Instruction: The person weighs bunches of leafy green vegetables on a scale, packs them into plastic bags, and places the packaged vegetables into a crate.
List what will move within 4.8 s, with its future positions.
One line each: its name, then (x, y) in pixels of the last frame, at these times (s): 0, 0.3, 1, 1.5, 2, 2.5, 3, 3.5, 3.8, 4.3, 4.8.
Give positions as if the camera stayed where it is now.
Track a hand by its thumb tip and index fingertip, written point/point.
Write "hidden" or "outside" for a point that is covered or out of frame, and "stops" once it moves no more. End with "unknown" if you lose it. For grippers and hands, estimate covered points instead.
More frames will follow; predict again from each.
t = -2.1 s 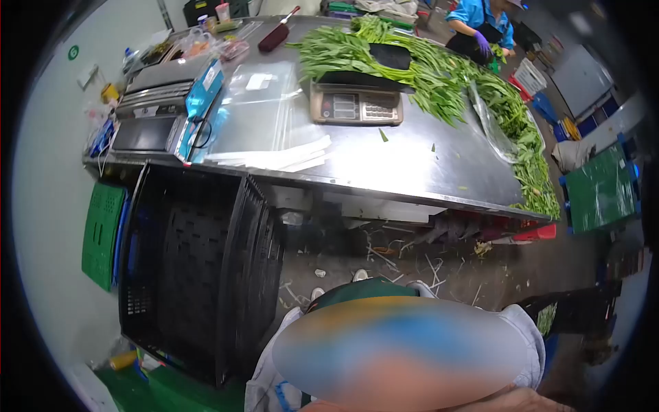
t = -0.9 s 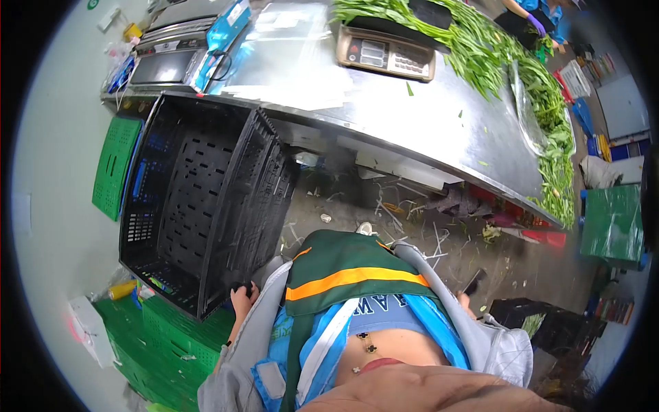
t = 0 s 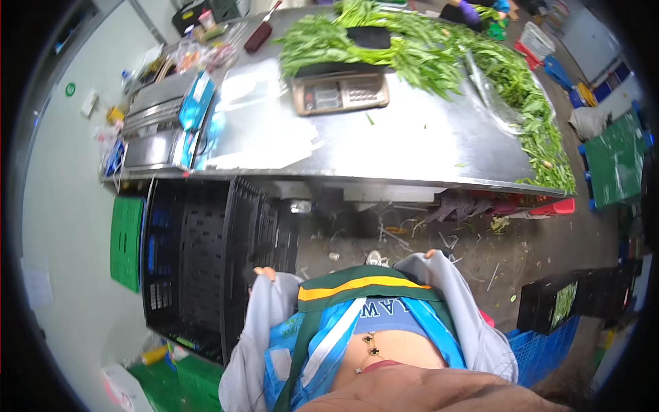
left hand: (273, 275)/(280, 276) (346, 262)/(340, 263) (381, 235)/(371, 229) (400, 221)/(393, 223) (365, 194)/(356, 186) (363, 192)/(351, 178) (370, 181)/(364, 176) (361, 184)/(356, 181) (355, 184)/(351, 183) (356, 184)/(353, 184) (359, 188)/(357, 188)
right hand: (404, 273)/(407, 266) (395, 269)/(386, 268) (412, 250)/(414, 246) (403, 248)/(402, 244) (371, 196)/(373, 187) (360, 182)/(360, 179) (365, 160)/(367, 165) (365, 172)/(363, 173) stops

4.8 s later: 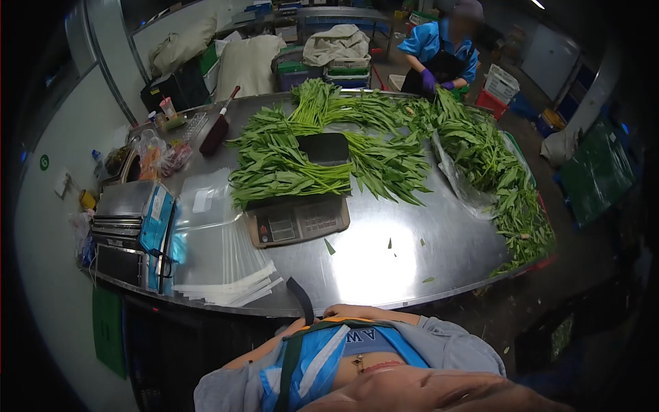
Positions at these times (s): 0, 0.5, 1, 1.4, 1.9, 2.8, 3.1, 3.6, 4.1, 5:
left hand: (322, 328)/(321, 322) (327, 325)/(325, 325) (310, 333)/(311, 328) (319, 335)/(319, 334) (276, 358)/(274, 355) (303, 343)/(312, 337) (333, 286)/(335, 280) (339, 277)/(341, 272) (340, 270)/(341, 265) (331, 253)/(338, 253)
right hand: (326, 323)/(324, 321) (336, 323)/(332, 320) (338, 323)/(335, 319) (340, 323)/(339, 319) (344, 328)/(343, 325) (368, 298)/(371, 289) (374, 227)/(379, 211) (366, 196)/(381, 169) (365, 204)/(372, 179) (389, 214)/(382, 197)

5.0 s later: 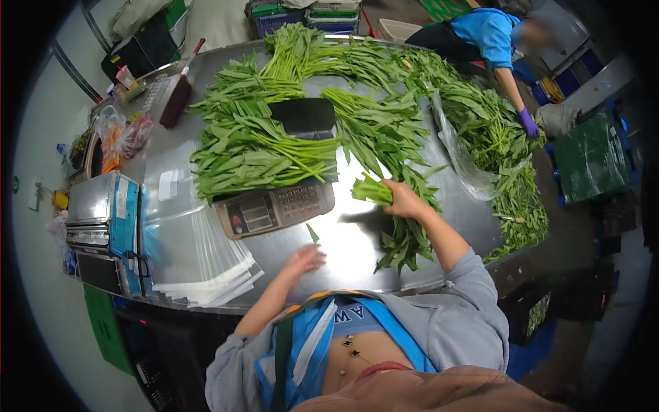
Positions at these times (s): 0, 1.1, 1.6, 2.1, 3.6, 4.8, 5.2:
black plastic wrapping sheet: (299, 128) (299, 128) (299, 128) (299, 128) (299, 128) (295, 128) (301, 163)
large bunch of leafy greens: (259, 165) (259, 165) (259, 165) (259, 165) (259, 165) (257, 154) (304, 215)
bunch of leafy greens: (402, 214) (349, 234) (340, 226) (342, 230) (389, 229) stops
small bunch of leafy greens: hidden (404, 252) (403, 266) (463, 185) hidden hidden hidden
left hand: (315, 251)/(323, 247) (365, 287)/(369, 282) (345, 279)/(341, 283) (336, 290)/(335, 291) (354, 279)/(356, 264) (237, 214)/(242, 203) (262, 166)/(262, 163)
right hand: (384, 207)/(376, 185) (379, 281)/(371, 278) (363, 301)/(361, 295) (417, 196)/(423, 187) (395, 257)/(400, 245) (360, 234)/(367, 216) (354, 211)/(346, 209)

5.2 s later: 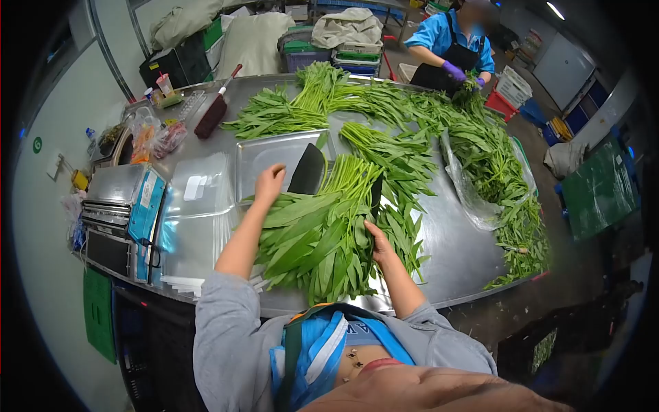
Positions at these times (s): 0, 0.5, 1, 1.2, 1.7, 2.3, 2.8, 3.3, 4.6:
black plastic wrapping sheet: (321, 183) (323, 210) (329, 293) (318, 291) (317, 285) (313, 285) (272, 294) (256, 278) (239, 272)
clear plastic bag with label: hidden hidden hidden (199, 231) (195, 234) (195, 230) (211, 258) (226, 253) (233, 288)
large bunch of leafy greens: (319, 227) (331, 228) (329, 297) (317, 295) (316, 292) (313, 293) (272, 302) (263, 298) (248, 295)
left hand: (290, 174)/(290, 172) (335, 235)/(328, 229) (193, 271)/(193, 270) (190, 267)/(189, 267) (210, 258)/(212, 258) (216, 261)/(216, 257) (255, 288)/(257, 284) (247, 304)/(242, 291) (202, 320)/(210, 324)
right hand: (365, 222)/(358, 222) (342, 257)/(354, 216) (340, 332)/(343, 293) (323, 333)/(331, 296) (313, 328)/(330, 295) (308, 326)/(326, 297) (274, 328)/(270, 302) (261, 301)/(266, 281) (272, 281)/(278, 284)

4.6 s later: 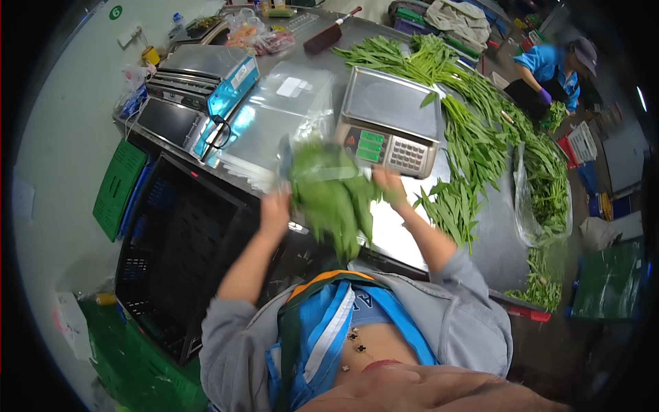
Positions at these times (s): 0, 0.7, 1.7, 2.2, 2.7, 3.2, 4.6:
black plastic wrapping sheet: (321, 175) (317, 125) (397, 98) stops
clear plastic bag with label: (324, 180) (326, 153) (280, 133) (315, 201) (313, 223) (309, 221) (203, 210)
large bunch of leafy greens: (329, 196) (323, 118) (290, 144) (314, 200) (311, 220) (306, 220) (201, 211)
left hand: (286, 197)/(288, 205) (283, 114)/(291, 121) (170, 163)/(198, 155) (279, 277)/(297, 282) (302, 282)/(309, 284) (292, 277)/(292, 266) (159, 231)/(158, 219)
right hand: (373, 185)/(373, 192) (344, 119)/(348, 116) (336, 181)/(331, 162) (367, 173)/(365, 170) (315, 302)/(315, 297) (368, 275)/(361, 266) (258, 157)/(229, 177)

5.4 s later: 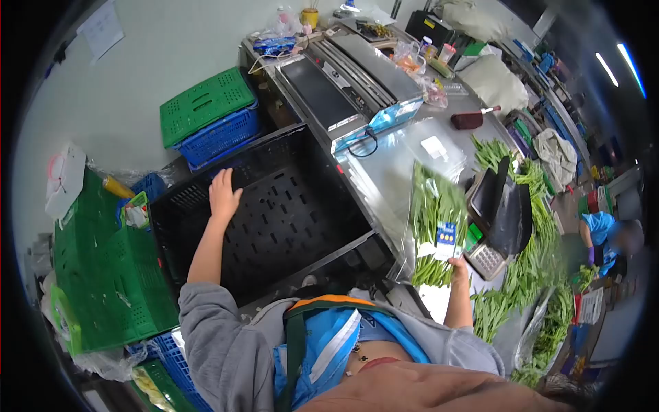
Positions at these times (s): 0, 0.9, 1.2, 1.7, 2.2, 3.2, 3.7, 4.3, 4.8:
black plastic crate: (263, 216) (248, 152) (225, 161) (251, 191) (261, 194) (256, 178) stops
clear plastic bag with label: (435, 227) (423, 231) (423, 231) (423, 231) (425, 233) (278, 234) (280, 232) (294, 227) (304, 242)
large bunch of leafy greens: (435, 227) (423, 231) (423, 231) (423, 231) (425, 233) (278, 234) (280, 232) (294, 227) (304, 242)
left hand: (241, 192)/(230, 170) (128, 144)/(113, 141) (151, 229)/(154, 235) (203, 213)/(203, 216) (220, 227)/(208, 231) (288, 251)/(292, 250) (286, 248)/(277, 234) (323, 241)/(321, 239) (285, 252)/(280, 240)
right hand: (447, 262)/(443, 245) (325, 227)/(326, 214) (335, 168)/(342, 156) (412, 217)/(423, 208) (445, 248)/(440, 251) (338, 233)/(337, 219) (383, 278)/(386, 271) (376, 300)/(382, 293) (410, 313)/(420, 308)

